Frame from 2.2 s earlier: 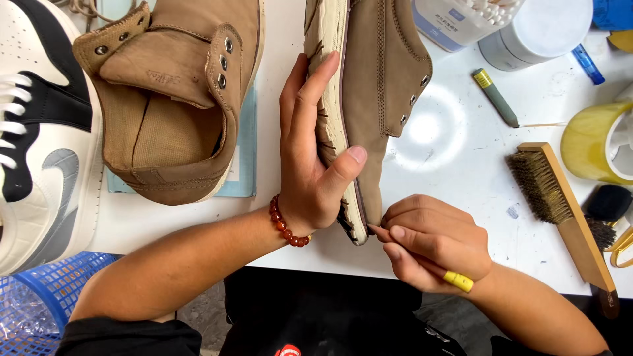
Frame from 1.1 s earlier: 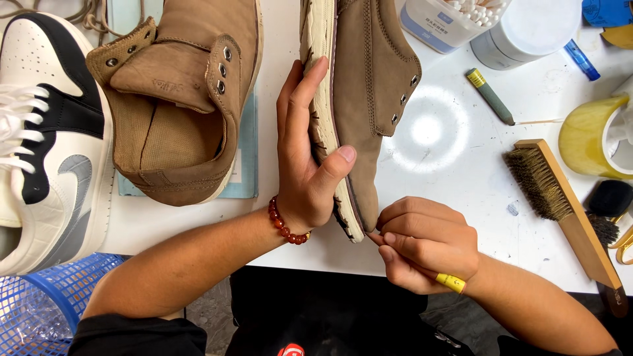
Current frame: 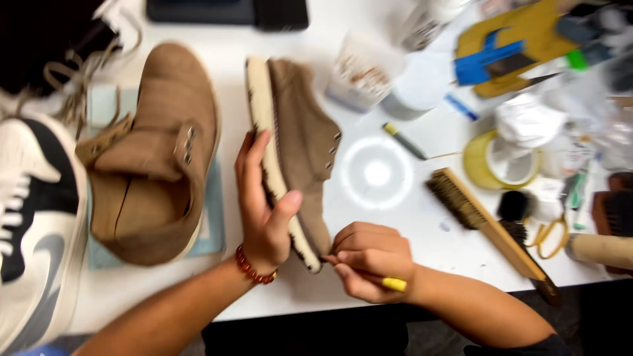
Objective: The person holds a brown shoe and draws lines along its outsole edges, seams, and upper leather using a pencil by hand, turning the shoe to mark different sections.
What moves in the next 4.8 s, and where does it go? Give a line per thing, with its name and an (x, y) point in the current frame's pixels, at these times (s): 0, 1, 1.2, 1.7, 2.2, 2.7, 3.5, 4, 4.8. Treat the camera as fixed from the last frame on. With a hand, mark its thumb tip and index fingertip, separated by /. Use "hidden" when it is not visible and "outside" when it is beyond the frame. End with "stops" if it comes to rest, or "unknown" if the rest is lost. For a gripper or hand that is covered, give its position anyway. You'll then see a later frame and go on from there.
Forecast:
brown suede shoe with cream sole: (295, 153) (319, 192) (323, 193) (321, 180) (318, 178) (318, 177) (317, 173) (321, 170) (314, 164)
brown pencil with yellow end: (366, 274) (382, 291) (379, 285) (372, 301) (368, 280) (370, 286) (371, 265) (371, 266) (364, 287)
left hand: (295, 193)/(266, 133) (303, 235)/(271, 163) (310, 230)/(278, 165) (309, 226)/(296, 168) (302, 224)/(298, 170) (300, 222)/(295, 166) (300, 222)/(294, 171) (301, 226)/(298, 176) (292, 218)/(289, 172)
right hand: (336, 260)/(346, 257) (356, 289)/(361, 280) (351, 277)/(358, 277) (343, 278)/(355, 284) (341, 257)/(351, 264) (341, 264)/(354, 270) (342, 247)/(356, 254) (342, 248)/(355, 253) (336, 270)/(343, 272)

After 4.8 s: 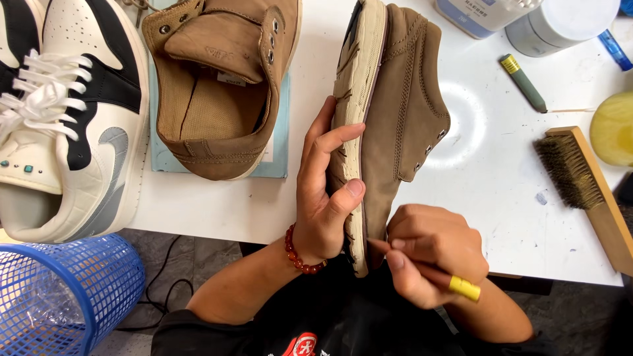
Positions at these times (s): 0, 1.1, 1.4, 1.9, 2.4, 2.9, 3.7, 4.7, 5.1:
brown suede shoe with cream sole: (388, 129) (368, 117) (369, 117) (367, 116) (365, 122) (364, 122) (361, 127) (435, 138) (461, 179)
brown pencil with yellow end: (425, 270) (393, 286) (400, 285) (406, 285) (410, 292) (405, 299) (428, 297) (430, 316) (543, 290)
left hand: (354, 185)/(356, 134) (339, 176)/(339, 126) (341, 174)/(338, 126) (340, 172)/(337, 124) (339, 176)/(336, 125) (337, 177)/(335, 125) (312, 165)/(327, 106) (383, 199)/(319, 79) (397, 224)/(336, 114)
right hand: (393, 247)/(403, 250) (371, 258)/(389, 262) (376, 256)/(394, 260) (377, 259)/(393, 259) (381, 263)/(395, 267) (376, 265)/(391, 271) (372, 288)/(415, 252) (402, 269)/(404, 280) (473, 224)/(575, 254)

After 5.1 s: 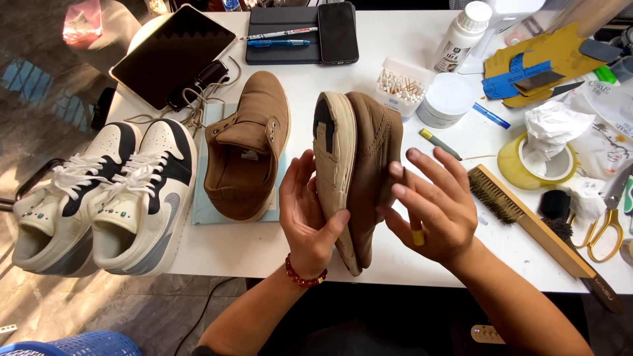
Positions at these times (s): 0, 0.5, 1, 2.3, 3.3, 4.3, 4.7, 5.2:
brown suede shoe with cream sole: (359, 173) (355, 186) (364, 158) (291, 295) (312, 290) (316, 284) (316, 281) (321, 279)
brown pencil with yellow end: (414, 218) (421, 232) (450, 187) (381, 213) (397, 216) (377, 269) (385, 254) (387, 238)
left hand: (343, 212)/(298, 157) (345, 214)/(287, 135) (368, 200)/(312, 134) (292, 279)/(262, 190) (321, 257)/(326, 216) (331, 258)/(326, 215) (331, 261)/(326, 213) (340, 259)/(333, 212)
right hand: (380, 201)/(399, 181) (381, 217)/(412, 204) (397, 201)/(446, 151) (342, 232)/(360, 180) (402, 211)/(381, 199) (375, 288)/(358, 255) (407, 272)/(365, 237) (397, 235)/(366, 225)

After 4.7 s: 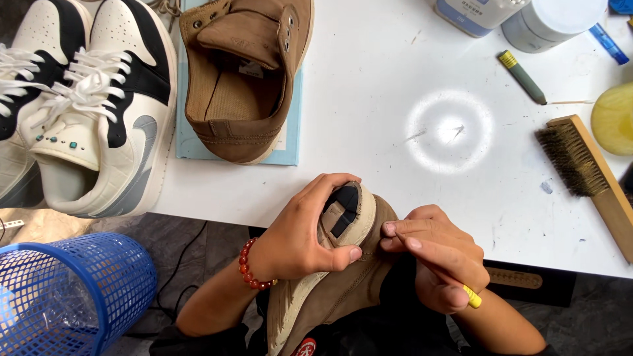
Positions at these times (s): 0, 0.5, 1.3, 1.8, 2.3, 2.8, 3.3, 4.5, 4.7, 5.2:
brown suede shoe with cream sole: (334, 277) (340, 268) (364, 220) (363, 219) (352, 234) (347, 238) (349, 245) (349, 241) (350, 237) (367, 226)
brown pencil with yellow end: (438, 272) (442, 246) (419, 236) (417, 238) (402, 248) (401, 253) (416, 251) (417, 247) (449, 220) hidden
left hand: (358, 257)/(355, 183) (367, 249)/(364, 178) (368, 243)/(362, 175) (369, 240)/(362, 174) (368, 210)/(358, 172) (365, 210)/(356, 174) (364, 211)/(359, 176) (362, 203)/(359, 169) (362, 187)/(364, 155) unknown
right hand: (467, 306)/(410, 239) (458, 247)/(411, 217) (395, 224)/(405, 221) (389, 220)/(400, 223) (378, 228)/(391, 230) (380, 230)/(394, 233) (397, 232)/(404, 230) (400, 225)/(408, 229) (431, 202)/(436, 202) (445, 207)/(451, 190)

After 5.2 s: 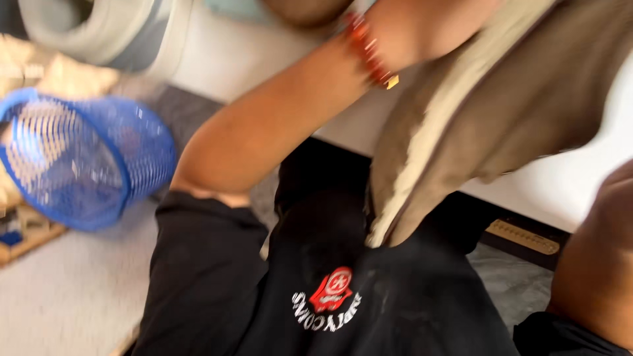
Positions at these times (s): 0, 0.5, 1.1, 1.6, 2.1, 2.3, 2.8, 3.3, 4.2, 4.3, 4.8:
brown suede shoe with cream sole: (456, 146) (468, 140) (451, 111) (451, 111) (451, 111) (451, 111) (481, 83) (561, 72) (547, 39) (544, 41) (525, 45)
right hand: (576, 140)/(595, 116) (547, 139)/(584, 96) outside/(609, 72) outside/(611, 79) outside (617, 75)/outside (605, 56)/outside outside outside outside outside

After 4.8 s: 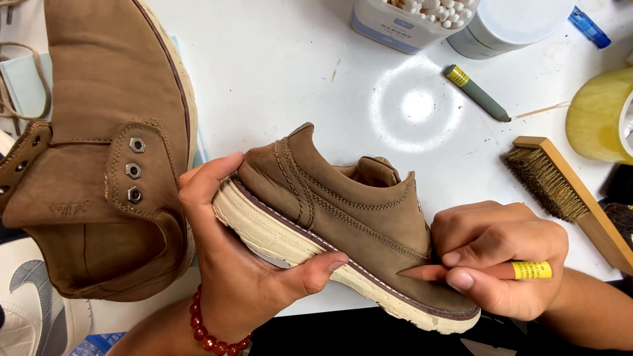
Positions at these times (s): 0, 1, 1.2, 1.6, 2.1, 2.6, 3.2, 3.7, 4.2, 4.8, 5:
brown pencil with yellow end: (479, 272) (467, 286) (461, 283) (461, 285) (441, 297) (440, 295) (452, 286) (478, 260) (473, 258) (471, 262) (483, 262)
left hand: (339, 261)/(230, 166) (338, 264)/(226, 171) (338, 266)/(226, 172) (339, 270)/(227, 173) (343, 279)/(229, 177) (344, 274)/(231, 178) (340, 276)/(227, 176) (336, 268)/(226, 170) (336, 255)/(230, 165) stops
right hand: (456, 268)/(468, 269) (446, 283)/(456, 272) (442, 284)/(454, 272) (436, 286)/(447, 271) (422, 296)/(432, 275) (422, 294)/(432, 275) (428, 289)/(438, 268) (457, 265)/(458, 253) (455, 262)/(460, 259) (452, 272)/(456, 269) (465, 270)/(467, 265)

